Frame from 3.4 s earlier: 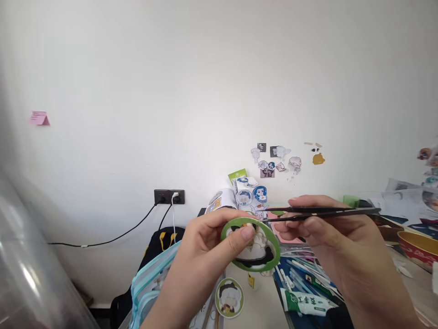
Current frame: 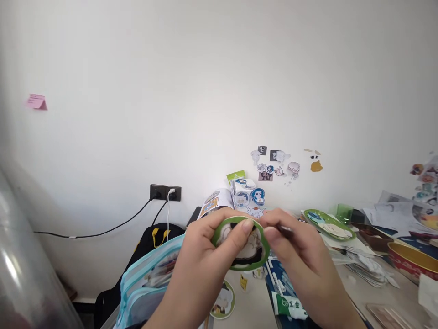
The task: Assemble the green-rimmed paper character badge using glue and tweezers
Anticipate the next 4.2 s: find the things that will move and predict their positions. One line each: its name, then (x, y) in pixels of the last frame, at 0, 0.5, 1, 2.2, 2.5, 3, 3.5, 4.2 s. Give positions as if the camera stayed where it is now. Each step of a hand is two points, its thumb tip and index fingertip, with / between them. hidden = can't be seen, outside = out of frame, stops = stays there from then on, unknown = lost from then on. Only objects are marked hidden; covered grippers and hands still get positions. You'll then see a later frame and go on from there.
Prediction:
green-rimmed paper character badge: (241, 243) (249, 246) (248, 247) (248, 251) (244, 247) (249, 245) (249, 250) (252, 249)
black tweezers: (287, 235) (295, 244) (295, 245) (295, 241) (292, 240) (298, 274) (292, 294) (294, 300)
left hand: (254, 217)/(261, 228) (258, 226)/(255, 244) (260, 229)/(253, 246) (260, 228)/(257, 243) (258, 223)/(256, 236) (258, 232)/(263, 238) (258, 251)/(268, 253) (260, 262)/(268, 259)
right hand: (262, 226)/(260, 245) (264, 230)/(265, 249) (267, 235)/(274, 256) (266, 230)/(277, 259) (267, 232)/(275, 262) (268, 246)/(274, 270) (269, 255)/(266, 272) (275, 251)/(261, 255)

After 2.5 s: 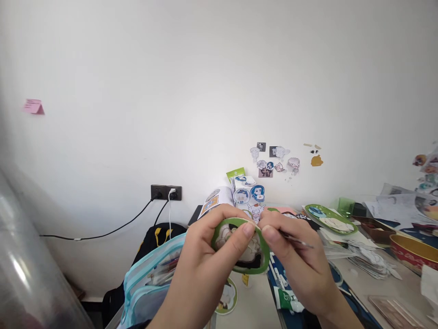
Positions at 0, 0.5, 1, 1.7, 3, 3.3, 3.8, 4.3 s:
green-rimmed paper character badge: (241, 246) (246, 244) (246, 249) (248, 248) (233, 239) (232, 240) stops
black tweezers: (289, 238) (295, 272) (289, 292) (291, 299) (280, 233) (276, 232) (276, 238) (281, 241)
left hand: (254, 222)/(253, 234) (254, 231)/(259, 236) (254, 250)/(264, 252) (256, 261)/(263, 259) (245, 211)/(239, 225) (243, 212)/(237, 228) (244, 216)/(241, 227) (241, 215)/(236, 227)
right hand: (264, 231)/(272, 260) (265, 245)/(271, 268) (266, 254)/(264, 270) (272, 249)/(258, 254) (253, 228)/(265, 250) (249, 226)/(266, 249) (250, 228)/(266, 252) (248, 238)/(265, 260)

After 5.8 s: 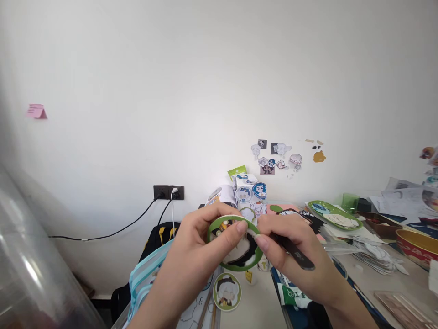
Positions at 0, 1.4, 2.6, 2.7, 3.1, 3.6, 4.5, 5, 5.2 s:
green-rimmed paper character badge: (235, 243) (243, 235) (230, 226) (229, 227) (218, 224) (218, 226) (222, 232) (224, 227) (232, 234)
black tweezers: (287, 245) (322, 253) (299, 269) (295, 267) (269, 266) (264, 271) (301, 254) (328, 241) (271, 280)
left hand: (247, 221)/(246, 233) (245, 232)/(252, 232) (223, 196)/(221, 211) (222, 195)/(219, 211) (210, 193)/(209, 209) (210, 196)/(210, 209) (214, 198)/(216, 217) (217, 202)/(221, 212) (228, 209)/(230, 220)
right hand: (254, 239)/(275, 258) (264, 239)/(260, 244) (287, 279)/(268, 241) (278, 274)/(265, 240) (261, 262)/(246, 250) (258, 259)/(245, 252) unknown

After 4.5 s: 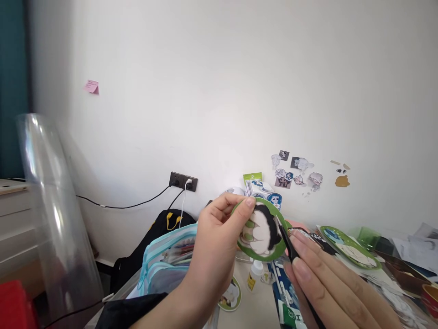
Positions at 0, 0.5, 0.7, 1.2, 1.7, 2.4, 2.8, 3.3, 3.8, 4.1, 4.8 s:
green-rimmed paper character badge: (260, 229) (263, 226) (272, 233) (269, 238) (266, 236) (276, 246) (278, 251) (274, 248) (284, 241) (286, 235) (289, 232)
black tweezers: (362, 270) (398, 265) (331, 285) (317, 282) (310, 286) (353, 256) (350, 263) (359, 269) (369, 270) (383, 270) (396, 279)
left hand: (256, 197)/(254, 214) (258, 200)/(259, 211) (269, 210)/(269, 220) (268, 210)/(267, 223) (269, 206)/(267, 218) (281, 215)/(276, 230) (284, 219)/(276, 234) (284, 224)/(277, 231) (290, 223)/(292, 227) (293, 242)/(315, 241) (280, 245)/(294, 239)

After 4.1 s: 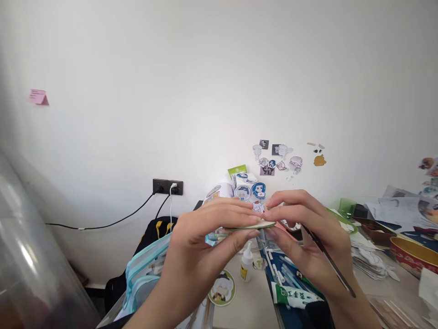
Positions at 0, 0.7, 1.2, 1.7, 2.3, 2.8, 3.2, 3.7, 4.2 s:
green-rimmed paper character badge: (249, 226) (254, 222) (250, 229) (246, 225) (205, 198) (211, 207) (236, 220) (263, 233) (265, 242)
black tweezers: (318, 245) (330, 252) (330, 255) (314, 231) (252, 299) (255, 295) stops
green and white glue tube: (297, 296) (297, 296) (297, 296) (297, 296) (297, 296) (278, 290) (364, 200) (360, 220) (376, 237)
left hand: (256, 231)/(271, 226) (246, 236)/(254, 228) (249, 246)/(251, 235) (255, 227)/(253, 224) (215, 194)/(209, 197) (223, 206)/(213, 208) (241, 225)/(243, 215) (272, 246)/(266, 247) (264, 248)/(264, 257)
right hand: (268, 222)/(264, 219) (273, 224)/(269, 228) (272, 231)/(268, 237) (268, 218)/(270, 225) (250, 302)/(251, 296) (280, 282)/(281, 270) (332, 198)/(317, 193) outside/(380, 234) outside/(398, 254)

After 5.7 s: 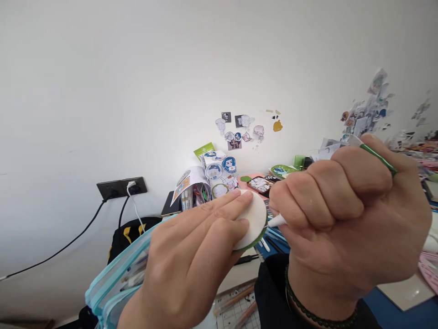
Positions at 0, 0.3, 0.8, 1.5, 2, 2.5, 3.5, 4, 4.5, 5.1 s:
green-rimmed paper character badge: (245, 220) (246, 221) (245, 221) (231, 212) (227, 201) (210, 182) (211, 179) (199, 176) (200, 173) (192, 183)
green and white glue tube: (332, 185) (334, 185) (339, 187) (320, 173) (308, 154) (266, 152) (234, 160) (244, 161) (235, 165) hidden
left hand: (246, 235)/(249, 241) (240, 232)/(245, 240) (236, 233)/(242, 239) (241, 212)/(234, 216) (226, 184)/(226, 187) (208, 180)/(207, 181) (209, 178)/(209, 176) (201, 174)/(198, 176) (204, 178)/(197, 176) (201, 178)/(197, 174)
right hand: (361, 133)/(374, 201) (357, 133)/(371, 198) (358, 132)/(374, 193) (373, 125)/(356, 183) (348, 126)/(335, 142) (258, 142)/(256, 153) (221, 163)/(233, 180) (230, 163)/(229, 175) (223, 168)/(220, 171) (216, 167)/(219, 181)

